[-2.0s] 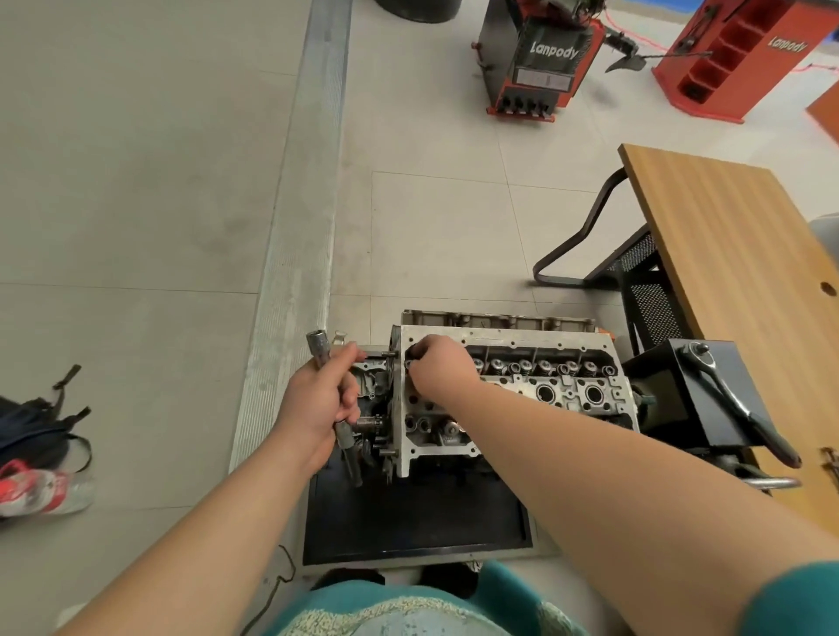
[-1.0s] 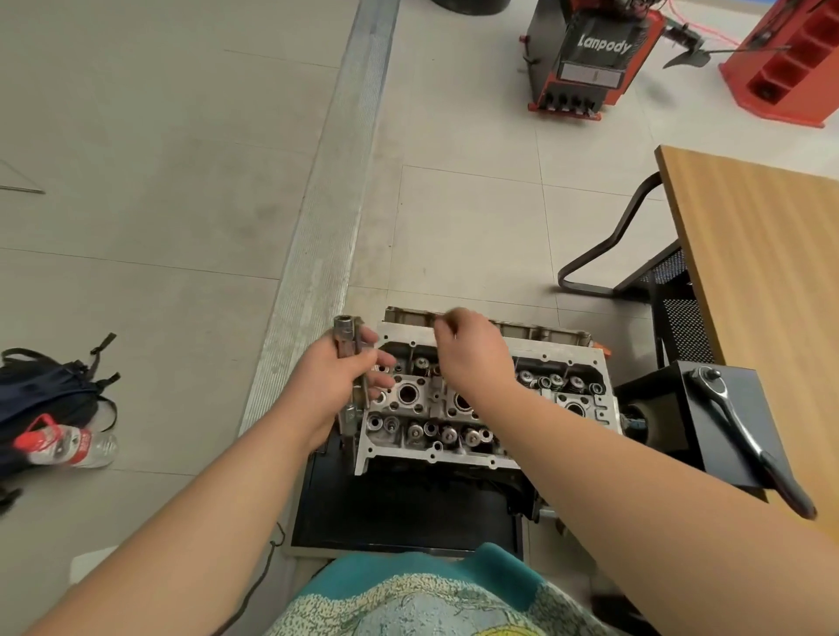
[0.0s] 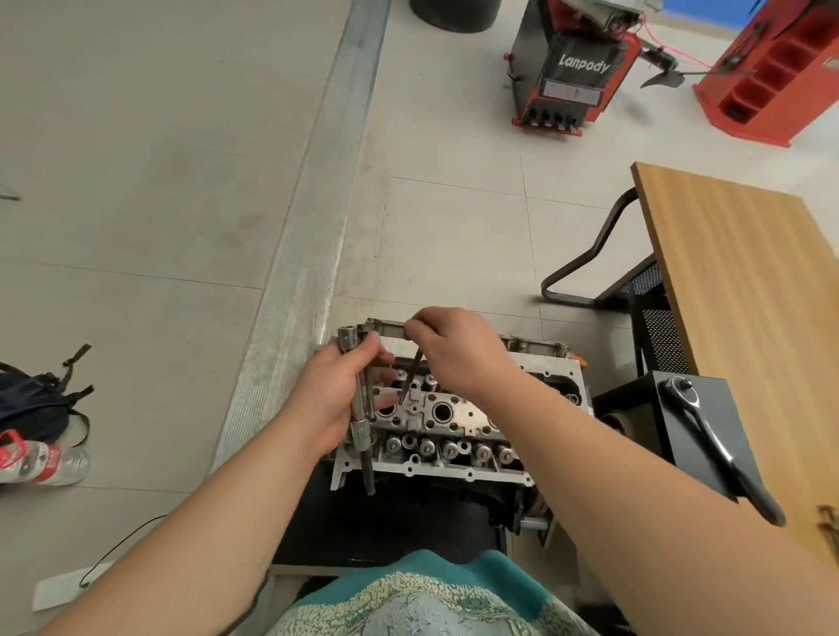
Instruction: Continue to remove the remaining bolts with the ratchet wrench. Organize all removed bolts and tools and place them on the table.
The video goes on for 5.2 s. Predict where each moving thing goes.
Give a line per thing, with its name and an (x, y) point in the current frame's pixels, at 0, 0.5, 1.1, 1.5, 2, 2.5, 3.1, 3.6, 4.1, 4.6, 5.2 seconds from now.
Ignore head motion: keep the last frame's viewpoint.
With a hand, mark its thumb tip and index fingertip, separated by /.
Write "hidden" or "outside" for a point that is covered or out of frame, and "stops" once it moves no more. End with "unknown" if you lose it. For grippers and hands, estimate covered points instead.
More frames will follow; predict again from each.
steel extension bar with socket bit: (358, 409) (403, 425) (397, 427) (446, 424) (444, 433) (452, 428) (510, 453) (542, 463) (655, 499) (719, 559) (724, 499)
bunch of long dark bolts: (368, 383) (411, 379) (410, 378) (470, 381) (466, 387) (481, 379) (549, 406) (583, 416) (709, 474) (761, 517) (778, 474)
long dark bolt: hidden hidden hidden hidden (525, 392) (556, 369) hidden hidden hidden hidden hidden
left hand: (378, 334)/(387, 345) (422, 339)/(430, 361) (420, 369)/(430, 355) (468, 343)/(489, 361) (464, 383)/(467, 354) (475, 366)/(483, 351) (543, 388)/(547, 378) (571, 395)/(564, 383) (700, 432)/(716, 452) (776, 504)/(758, 502) (751, 429)/(740, 435)
right hand: (413, 320)/(415, 343) (481, 326)/(479, 338) (475, 374)/(477, 382) (473, 325)/(470, 330) (523, 385)/(518, 378) (570, 323)/(556, 336) (569, 378)/(569, 379) (587, 383)/(584, 380) (697, 417)/(677, 388) (790, 502)/(766, 497) (745, 486)/(748, 470)

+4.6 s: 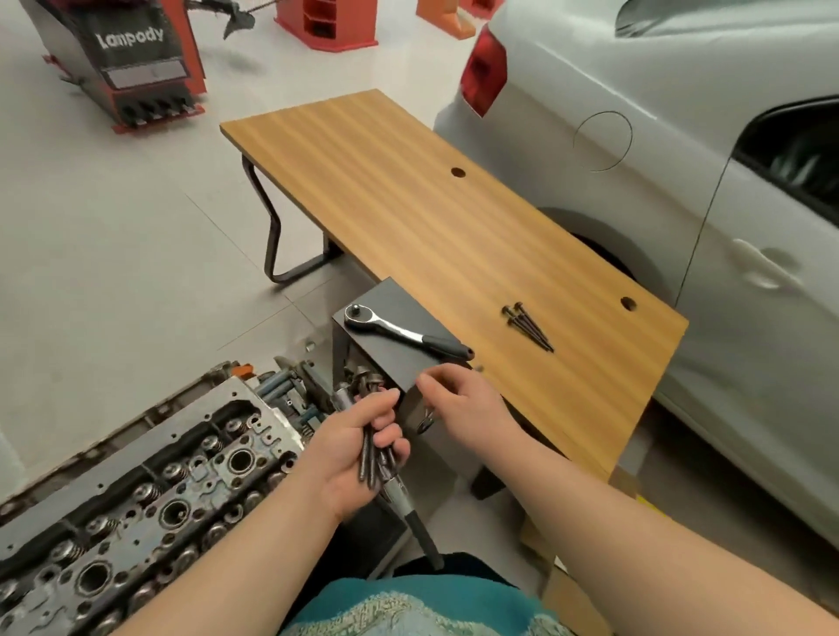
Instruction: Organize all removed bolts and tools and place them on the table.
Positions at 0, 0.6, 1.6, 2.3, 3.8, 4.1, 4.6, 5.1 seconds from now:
ratchet wrench with black handle: (409, 334) (404, 332) (513, 352) hidden (521, 310) stops
steel extension bar with socket bit: (388, 479) (387, 409) (492, 350) (514, 332) (496, 338) (518, 299) (549, 329) (561, 344)
bunch of long dark bolts: (372, 433) (366, 388) (476, 320) (534, 311) (530, 325) (537, 325) stops
left hand: (400, 394)/(388, 405) (372, 336)/(369, 348) (488, 293)/(487, 304) (534, 312)/(534, 313) (498, 300)/(497, 304) (520, 254)/(528, 266) (541, 326)/(543, 325) (534, 338)/(540, 334)
right hand: (421, 373)/(414, 379) (440, 353)/(438, 337) (528, 385)/(532, 372) (523, 296)/(501, 300) (528, 341)/(543, 306) (521, 308)/(516, 330) (549, 328)/(548, 341) (564, 335)/(556, 354)

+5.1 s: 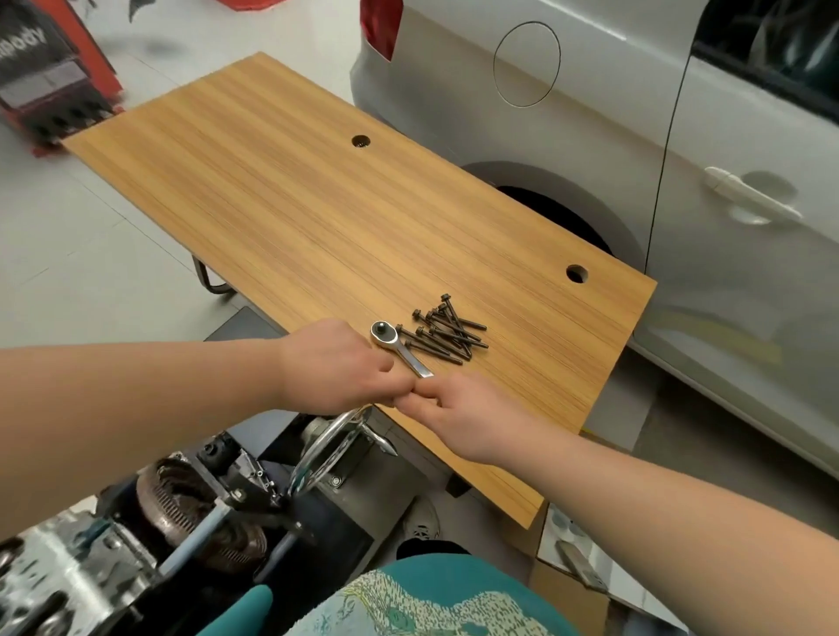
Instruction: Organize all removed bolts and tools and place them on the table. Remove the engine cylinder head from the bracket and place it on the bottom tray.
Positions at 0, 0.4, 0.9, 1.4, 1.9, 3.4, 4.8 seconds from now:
steel extension bar with socket bit: (409, 391) (436, 368) (441, 370) (428, 364) (426, 363) hidden hidden
left hand: (377, 386)/(385, 379) (385, 344)/(403, 308) (374, 357)/(392, 343) (372, 373)/(405, 342) (374, 365)/(393, 341) outside outside
right hand: (396, 388)/(403, 406) (448, 374)/(448, 397) (452, 375)/(457, 373) (445, 379)/(447, 356) (444, 381)/(448, 359) (17, 568)/(109, 512) outside/(118, 601)

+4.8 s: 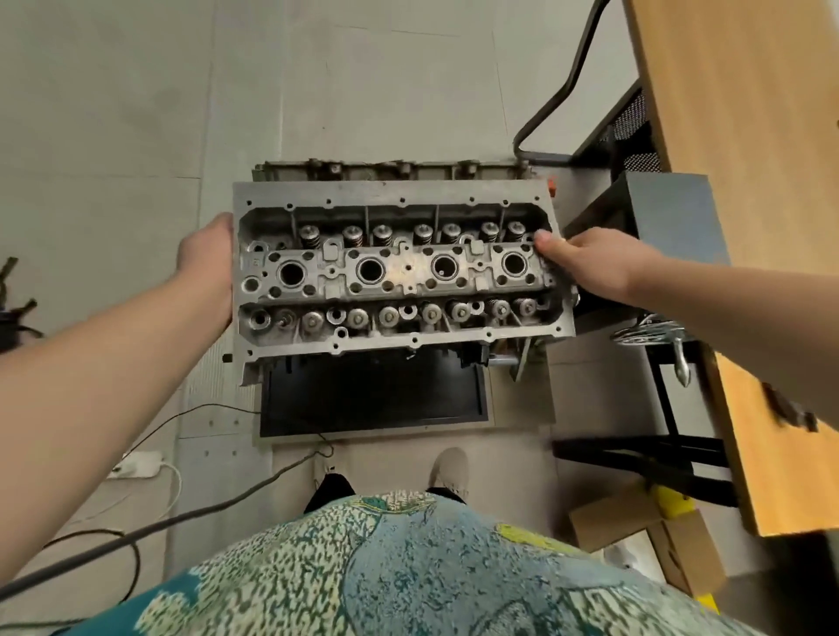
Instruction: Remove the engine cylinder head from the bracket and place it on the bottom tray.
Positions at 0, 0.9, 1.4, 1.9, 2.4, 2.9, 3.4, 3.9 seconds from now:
aluminium engine cylinder head: (404, 265) (383, 600) (395, 494) (405, 415) (386, 401) (386, 387) stops
left hand: (234, 225)/(244, 235) (224, 574)/(245, 580) (290, 464)/(301, 467) (324, 393)/(332, 404) (317, 377)/(323, 380) (317, 370)/(325, 364) (321, 367)/(328, 360) (316, 371)/(321, 383)
right hand: (533, 231)/(554, 281) (478, 555)/(516, 587) (474, 477)/(502, 500) (467, 401)/(483, 414) (437, 391)/(452, 402) (433, 377)/(450, 390) (433, 377)/(453, 391) (436, 382)/(453, 382)

